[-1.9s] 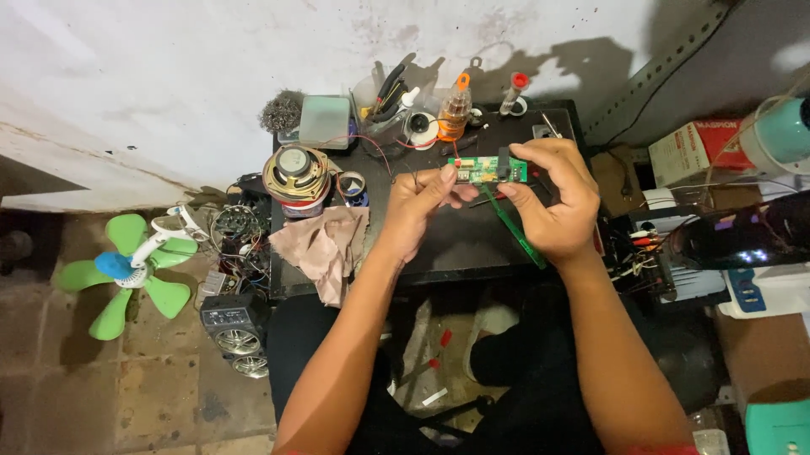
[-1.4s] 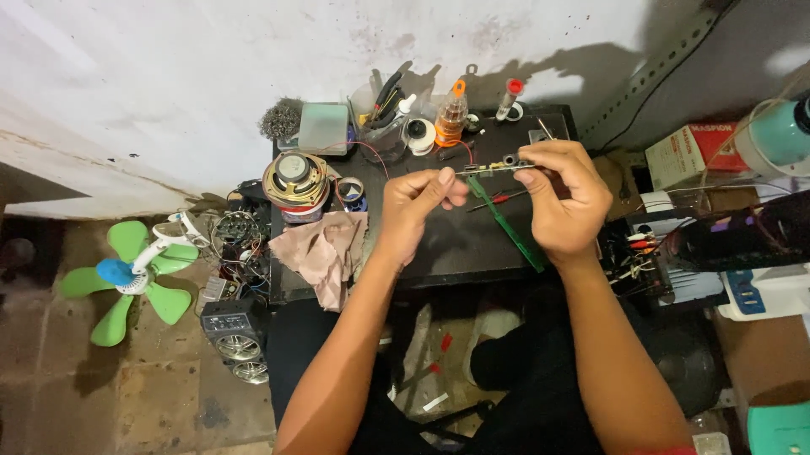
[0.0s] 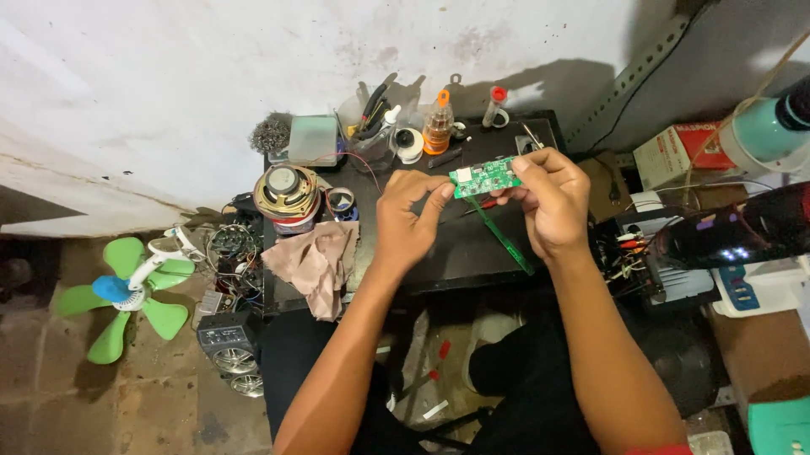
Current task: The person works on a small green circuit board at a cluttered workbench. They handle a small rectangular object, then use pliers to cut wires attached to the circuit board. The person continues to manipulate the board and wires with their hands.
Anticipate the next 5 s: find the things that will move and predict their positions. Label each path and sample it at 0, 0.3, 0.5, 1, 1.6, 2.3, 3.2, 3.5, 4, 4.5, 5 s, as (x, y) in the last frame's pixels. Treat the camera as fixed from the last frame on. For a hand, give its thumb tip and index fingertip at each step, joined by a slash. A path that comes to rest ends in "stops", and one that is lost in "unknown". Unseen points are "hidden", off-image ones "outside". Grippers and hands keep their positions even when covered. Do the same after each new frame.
small green circuit board with wires: (486, 177) (488, 179) (487, 178) (472, 170) (470, 170) (460, 175) (459, 174) (460, 174) (456, 177) (465, 180) (470, 182)
left hand: (450, 183)/(455, 184) (454, 187)/(460, 188) (455, 188)/(456, 180) (449, 189)/(445, 182) (445, 189)/(442, 182) (450, 187)/(434, 188) (448, 184)/(431, 184) (448, 184)/(431, 182) (450, 187)/(435, 176) (458, 191)/(452, 170) (463, 193)/(464, 186)
right hand: (517, 160)/(513, 168) (519, 157)/(515, 166) (518, 159)/(515, 167) (503, 164)/(502, 157) (481, 177)/(493, 159) (471, 182)/(486, 168) (477, 182)/(486, 164) (475, 181)/(488, 163) (474, 181)/(484, 167) (478, 178)/(479, 163) (471, 179)/(475, 167)

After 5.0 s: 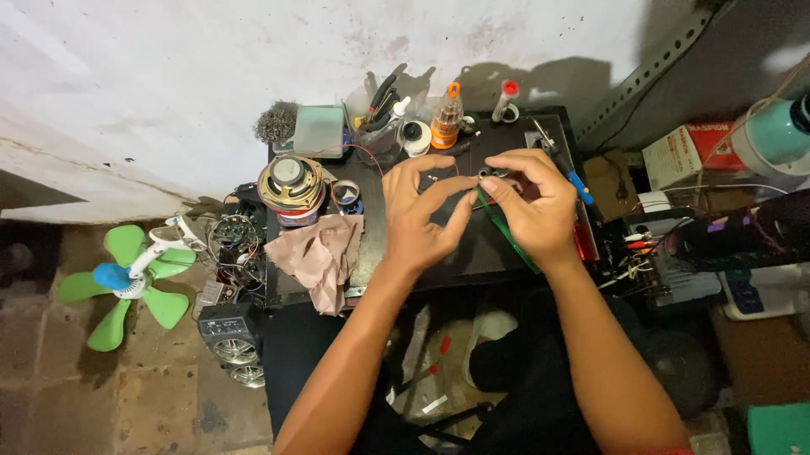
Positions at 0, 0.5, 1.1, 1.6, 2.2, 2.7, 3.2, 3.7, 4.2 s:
left hand: (474, 190)/(475, 182) (464, 188)/(470, 183) (470, 188)/(469, 175) (465, 187)/(469, 186) (467, 185)/(459, 168) (451, 175)/(442, 157) (463, 188)/(447, 146) stops
right hand: (482, 176)/(487, 163) (482, 176)/(487, 160) (485, 177)/(486, 160) (482, 185)/(479, 169) (507, 166)/(507, 158) (513, 161)/(506, 164) (516, 164)/(513, 159) (506, 175)/(506, 163) (505, 173)/(507, 160)

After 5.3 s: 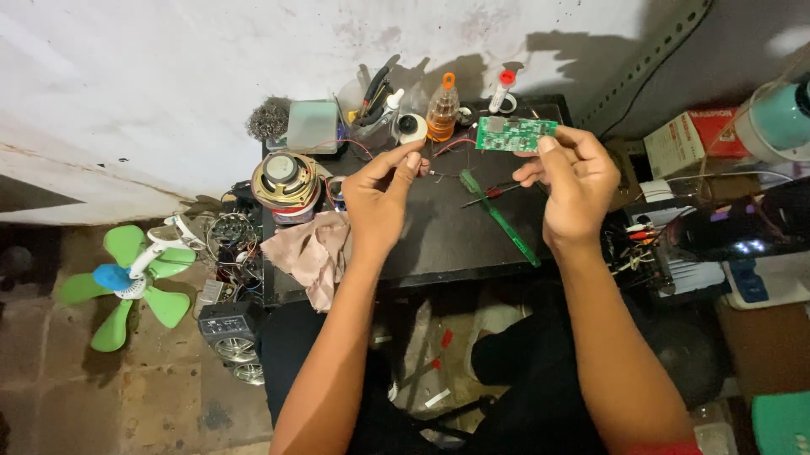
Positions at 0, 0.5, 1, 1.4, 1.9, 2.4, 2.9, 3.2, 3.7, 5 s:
small green circuit board with wires: (516, 134) (528, 137) (521, 139) (511, 155) (521, 169) (508, 183) (494, 172) (466, 186) (410, 152) (269, 146)
left hand: (417, 155)/(421, 143) (368, 142)/(381, 133) (376, 143)/(375, 129) (398, 149)/(406, 136) (440, 167)/(471, 168) (493, 214)/(494, 195) (482, 202)/(483, 196) (460, 182)/(445, 147) (397, 149)/(402, 135) (268, 132)/(262, 120)
right hand: (547, 141)/(546, 132) (559, 136)/(555, 129) (552, 140)/(549, 130) (539, 149)/(534, 135) (540, 152)/(527, 130) (519, 159)/(506, 140) (495, 167)/(487, 129) (471, 194)/(476, 161) (543, 149)/(544, 144) (455, 196)/(458, 185)

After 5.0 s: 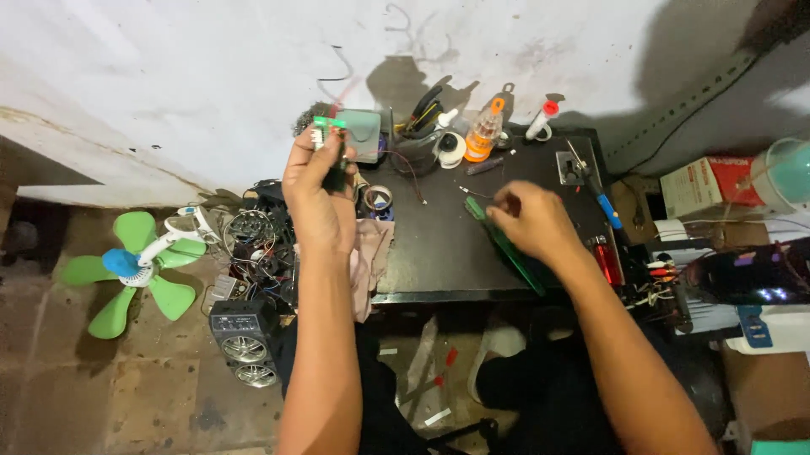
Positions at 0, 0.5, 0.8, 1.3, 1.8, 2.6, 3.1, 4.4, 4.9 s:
small green circuit board with wires: (332, 149) (342, 143) (350, 146) (351, 145) (444, 161) (470, 183) (479, 191) (484, 206) (484, 205)
black and red needle-nose pliers: (421, 111) (413, 119) (411, 119) (490, 88) (580, 222) (538, 227) (506, 243) stops
left hand: (335, 135)/(327, 123) (316, 145)/(331, 114) (329, 141)/(338, 113) (341, 140)/(338, 114) (442, 167)/(445, 142) (480, 186)/(486, 160) (486, 194)/(496, 168) (493, 210)/(510, 190) (494, 210)/(511, 190)
right hand: (495, 215)/(497, 204) (413, 137)/(431, 118) (424, 138)/(443, 114) (494, 105)/(503, 67) (602, 251)/(545, 217) (550, 260)/(509, 236) (508, 265)/(485, 257) (506, 250)/(485, 257) (513, 247)/(490, 256)

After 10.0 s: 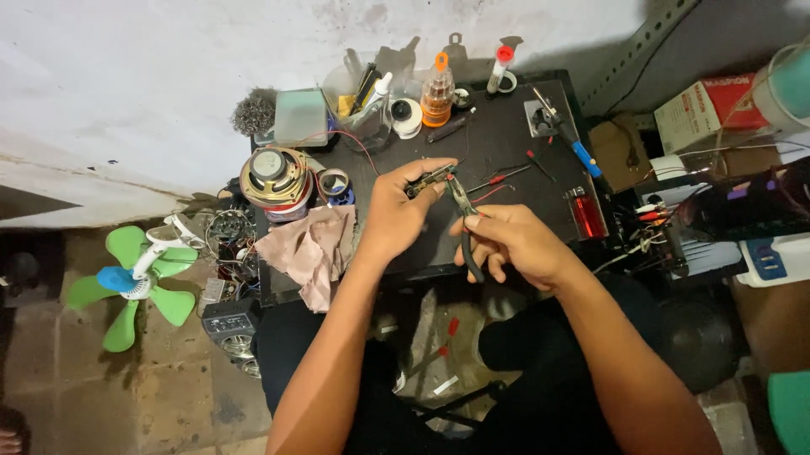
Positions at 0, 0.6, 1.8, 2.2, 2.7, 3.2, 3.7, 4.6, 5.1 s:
small green circuit board with wires: (429, 181) (431, 184) (403, 157) (410, 167) (409, 172) (398, 169) (400, 157) (398, 155) (363, 145)
black and red needle-nose pliers: (470, 217) (469, 220) (471, 224) (482, 214) (465, 227) (461, 230) (481, 204) (524, 188) (446, 189)
left hand: (439, 182)/(452, 158) (444, 182)/(458, 163) (410, 161)/(414, 135) (414, 165)/(417, 136) (409, 169)/(419, 137) (396, 165)/(412, 135) (404, 162)/(400, 133) (408, 165)/(397, 134) (370, 153)/(356, 124)
right hand: (469, 221)/(453, 232) (466, 219)/(451, 235) (468, 223)/(460, 242) (481, 216)/(474, 235) (465, 230)/(467, 251) (458, 232)/(455, 252) (476, 208)/(466, 223) (507, 186)/(496, 200) (444, 197)/(444, 183)

